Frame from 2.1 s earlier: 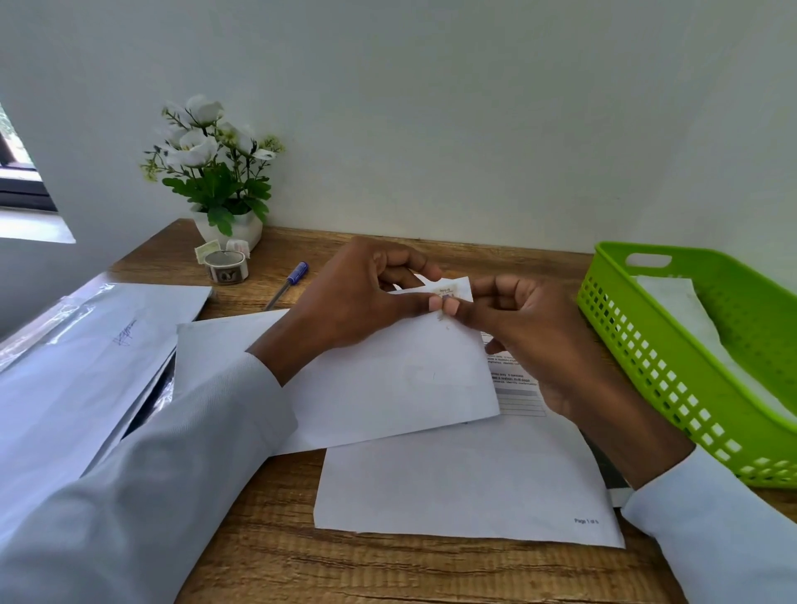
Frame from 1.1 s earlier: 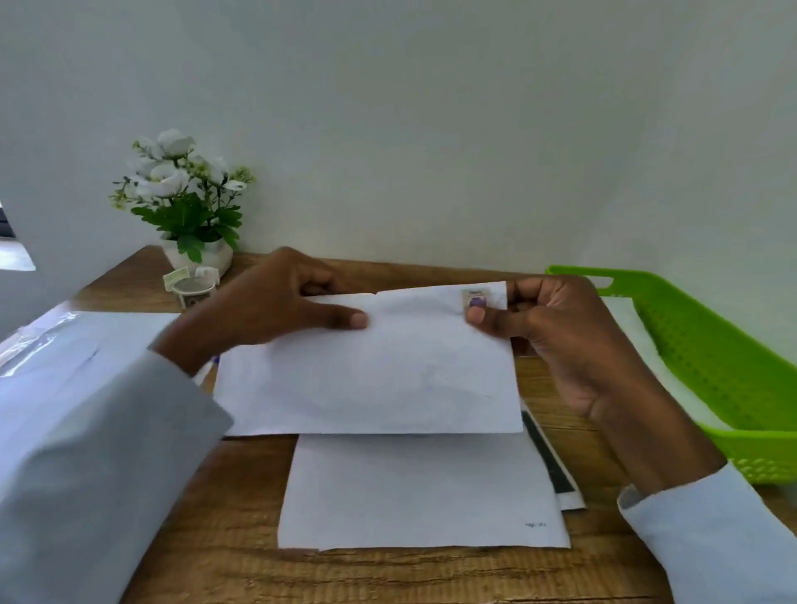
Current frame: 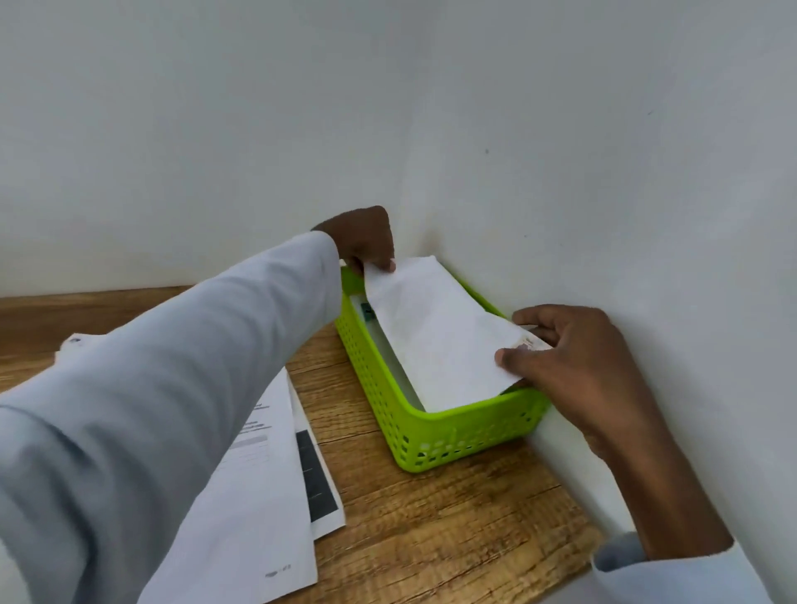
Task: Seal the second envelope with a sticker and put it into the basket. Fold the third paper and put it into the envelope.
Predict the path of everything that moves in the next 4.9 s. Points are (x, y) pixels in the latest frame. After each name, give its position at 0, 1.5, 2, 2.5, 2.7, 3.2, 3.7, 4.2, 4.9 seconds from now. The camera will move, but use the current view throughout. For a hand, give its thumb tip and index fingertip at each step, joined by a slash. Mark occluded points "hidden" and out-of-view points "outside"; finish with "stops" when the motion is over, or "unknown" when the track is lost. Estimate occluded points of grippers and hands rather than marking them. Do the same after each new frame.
white envelope: (446, 334) (419, 338) stops
printed white document sheet: (243, 467) (213, 442) (233, 449) (215, 383) (176, 343) (171, 401) (183, 384) (148, 358) (139, 330)
left hand: (389, 266)/(375, 270) (82, 387)/(45, 397) (50, 432)/(42, 391) (30, 421)/(77, 381) outside/(23, 349) outside outside/(27, 366) outside outside
right hand: (500, 359)/(506, 320) (229, 374)/(267, 375) (229, 386)/(238, 362) (234, 313)/(237, 292) (215, 311)/(218, 300) (215, 341)/(196, 330) (240, 319)/(221, 301) (189, 358)/(189, 323) (171, 331)/(166, 309)

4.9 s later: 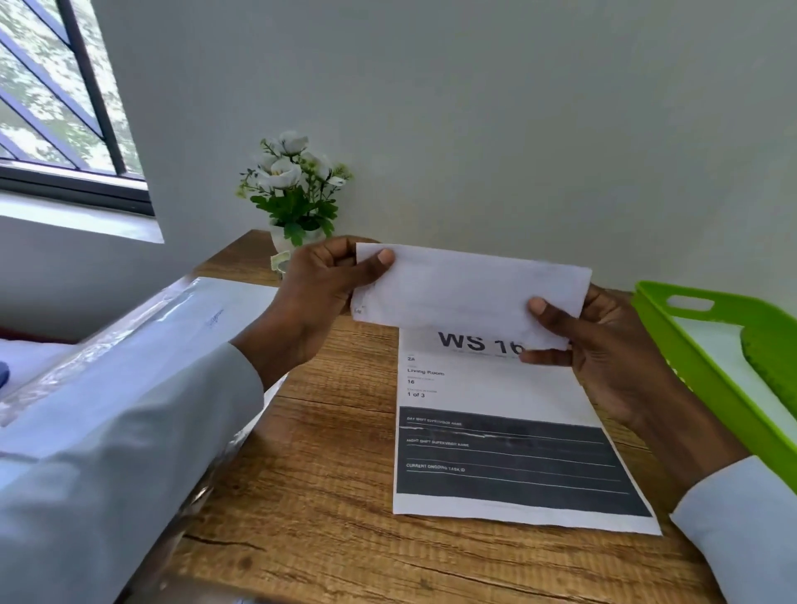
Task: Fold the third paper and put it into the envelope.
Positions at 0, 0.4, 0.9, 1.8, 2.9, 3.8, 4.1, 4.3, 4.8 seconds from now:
printed white document sheet: (470, 295) (399, 320) (348, 345) (401, 329) (530, 382) (534, 359) (536, 350) (537, 343) (537, 343)
white envelope with signature: (187, 336) (187, 336) (178, 361) (181, 347) (399, 386) (415, 367) (400, 368) (397, 366) (409, 356)
left hand: (386, 254)/(389, 252) (310, 300)/(311, 291) (224, 345)/(176, 304) (199, 319)/(178, 292) (409, 333)/(424, 331) (496, 431)/(512, 302) (520, 429)/(500, 303) (517, 425)/(503, 304) (517, 423)/(511, 301)
right hand: (540, 304)/(528, 286) (471, 319)/(460, 302) (399, 339)/(395, 323) (452, 318)/(444, 303) (542, 363)/(558, 336) (502, 354)/(528, 350) (502, 347)/(525, 352) (499, 350)/(510, 354) (525, 339)/(525, 347)

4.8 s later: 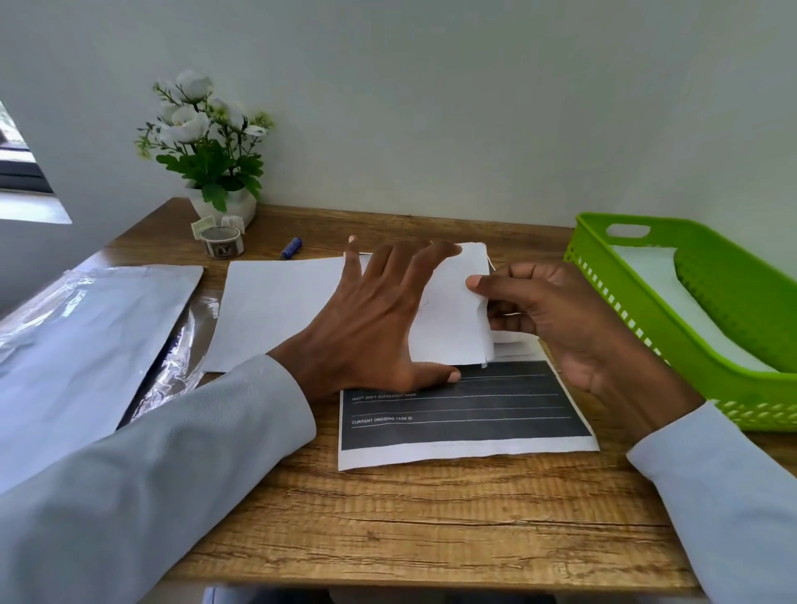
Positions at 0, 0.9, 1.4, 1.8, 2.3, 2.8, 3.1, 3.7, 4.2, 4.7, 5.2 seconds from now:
printed white document sheet: (513, 347) (513, 347) (428, 328) (445, 332) (502, 304) (509, 288) (492, 310) (474, 317) (455, 298) hidden hidden
white envelope with signature: (349, 311) (372, 295) (343, 239) (332, 283) (319, 275) (302, 259) (296, 260) (306, 278) (316, 278) (316, 274) (320, 273)
left hand: (465, 367)/(452, 243) (441, 355)/(440, 234) (364, 309)/(358, 181) (358, 344)/(370, 233) (350, 342)/(358, 231) (333, 323)/(325, 201) (340, 326)/(337, 207) (358, 328)/(373, 241) (371, 333)/(383, 236) (379, 330)/(391, 233) (382, 324)/(390, 217)
right hand: (469, 281)/(470, 290) (486, 259)/(450, 255) (450, 301)/(446, 296) (412, 352)/(419, 298) (483, 293)/(470, 271) (509, 275)/(481, 233) (479, 298)/(451, 262) (433, 286)/(426, 234) (442, 284)/(448, 262) (429, 288)/(425, 276) (457, 237)/(462, 217)

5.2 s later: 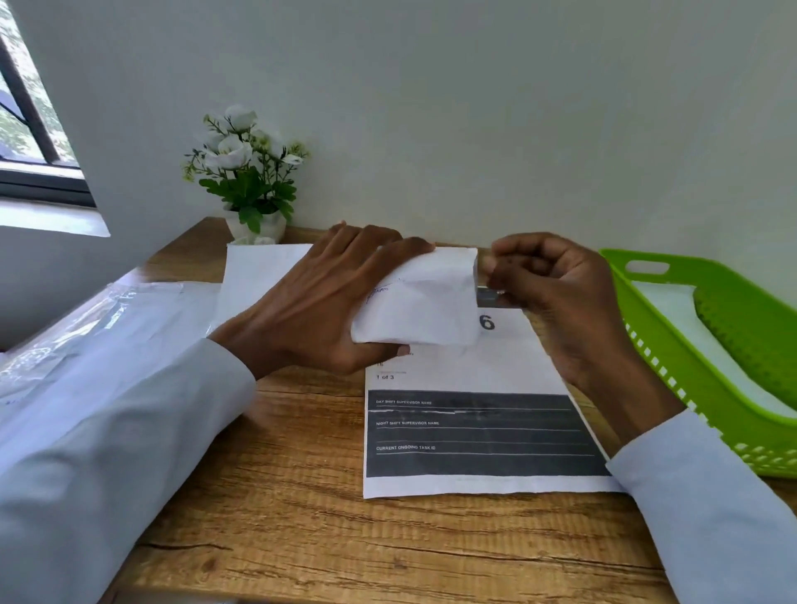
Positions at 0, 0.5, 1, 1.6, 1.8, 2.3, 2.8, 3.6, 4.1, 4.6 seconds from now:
white envelope with signature: (355, 295) (429, 276) (434, 391) (447, 423) (456, 426) (444, 434) (418, 435) (485, 396) (429, 452) (477, 459)
left hand: (412, 347)/(424, 245) (451, 193)/(493, 245) (426, 243)/(437, 241) (415, 283)/(428, 276) (419, 282)/(430, 279) (437, 288)/(437, 280) (424, 286)/(416, 286) (466, 186)/(464, 202) (444, 303)/(441, 302) (450, 334)/(433, 333)
right hand: (487, 266)/(493, 247) (538, 212)/(523, 195) (487, 258)/(477, 253) (485, 284)/(478, 272) (489, 286)/(481, 275) (456, 288)/(458, 278) (470, 301)/(477, 294) (470, 185)/(457, 225) (456, 283)/(455, 278) (464, 322)/(475, 327)

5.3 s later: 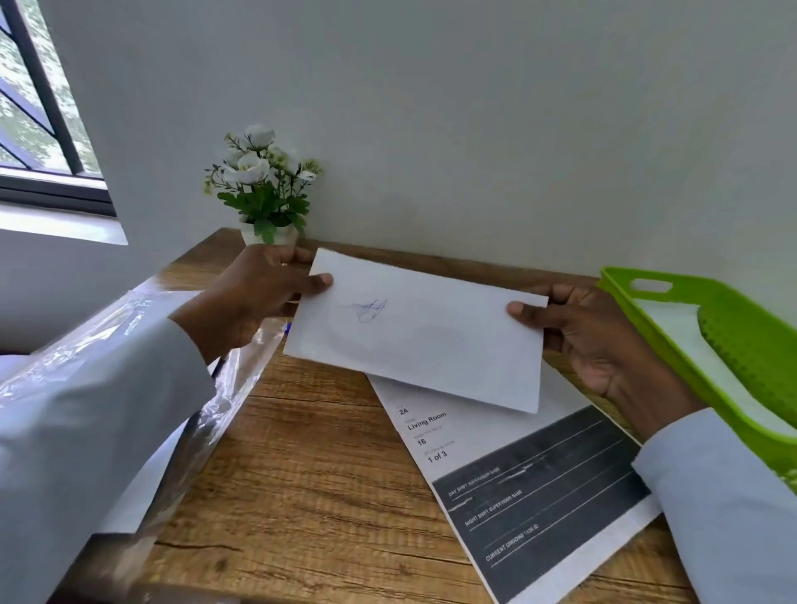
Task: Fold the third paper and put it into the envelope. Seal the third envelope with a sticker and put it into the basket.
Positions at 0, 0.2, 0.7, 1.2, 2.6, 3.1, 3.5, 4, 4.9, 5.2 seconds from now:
white envelope with signature: (421, 330) (405, 346) (346, 346) (333, 373) stops
small stamp sticker with red print: hidden hidden hidden hidden (308, 269) (346, 262) (399, 314) (424, 300) (418, 320) (420, 323)
small tape roll with stickers: (268, 271) (268, 271) (268, 271) (268, 271) (271, 271) (282, 279) (293, 283) stops
left hand: (331, 280)/(330, 266) (396, 292)/(378, 251) (390, 299)/(380, 301) (367, 325)/(360, 327) (282, 277)/(279, 274) (296, 283)/(286, 264) (300, 291)/(291, 255) (409, 300)/(407, 304) (410, 317)/(403, 320) (418, 320)/(408, 321)
right hand: (509, 309)/(509, 298) (491, 313)/(494, 302) (444, 321)/(449, 315) (301, 249)/(302, 246) (320, 273)/(314, 266) (360, 261)/(353, 252) (417, 307)/(409, 296) (436, 299)/(441, 280) (441, 293)/(444, 274) (425, 316)/(428, 299)

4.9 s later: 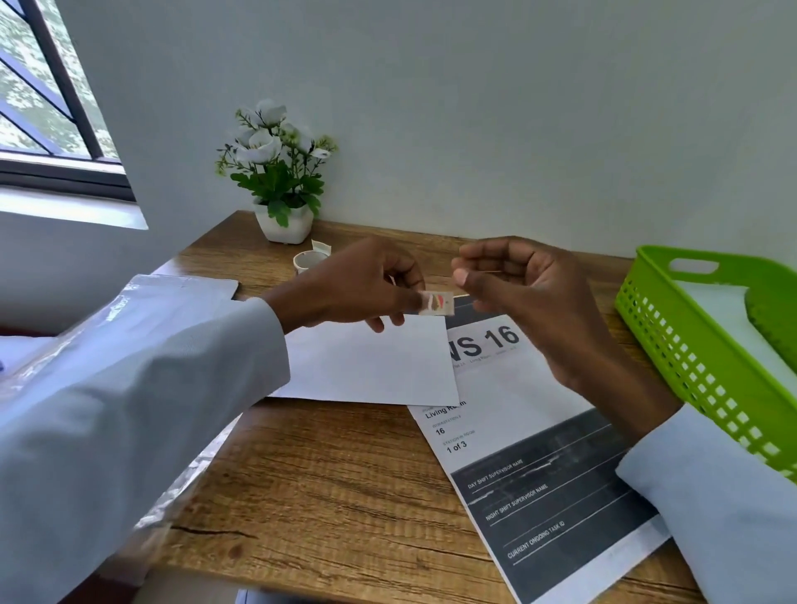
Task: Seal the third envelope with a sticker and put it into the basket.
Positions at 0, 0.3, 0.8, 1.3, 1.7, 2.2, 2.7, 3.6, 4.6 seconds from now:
white envelope with signature: (349, 359) (349, 359) (345, 359) (356, 337) (368, 343) (374, 341) (376, 334) (389, 330) (436, 338)
small stamp sticker with red print: (436, 303) (438, 306) (453, 308) (459, 285) (465, 277) (474, 268) (471, 269) (484, 261) (567, 335)
left hand: (428, 300)/(421, 303) (436, 303)/(426, 304) (421, 341)/(414, 312) (442, 274)/(429, 276) (453, 286)/(450, 263) (461, 284)/(461, 255) (472, 268)/(465, 253) (486, 252)/(477, 257) (412, 253)/(414, 236)
right hand: (460, 274)/(464, 253) (444, 299)/(447, 281) (460, 312)/(469, 290) (472, 285)/(483, 268) (473, 277)/(493, 266) (480, 268)/(504, 258) (479, 270)/(500, 260) (478, 270)/(481, 263) (491, 309)/(489, 308)

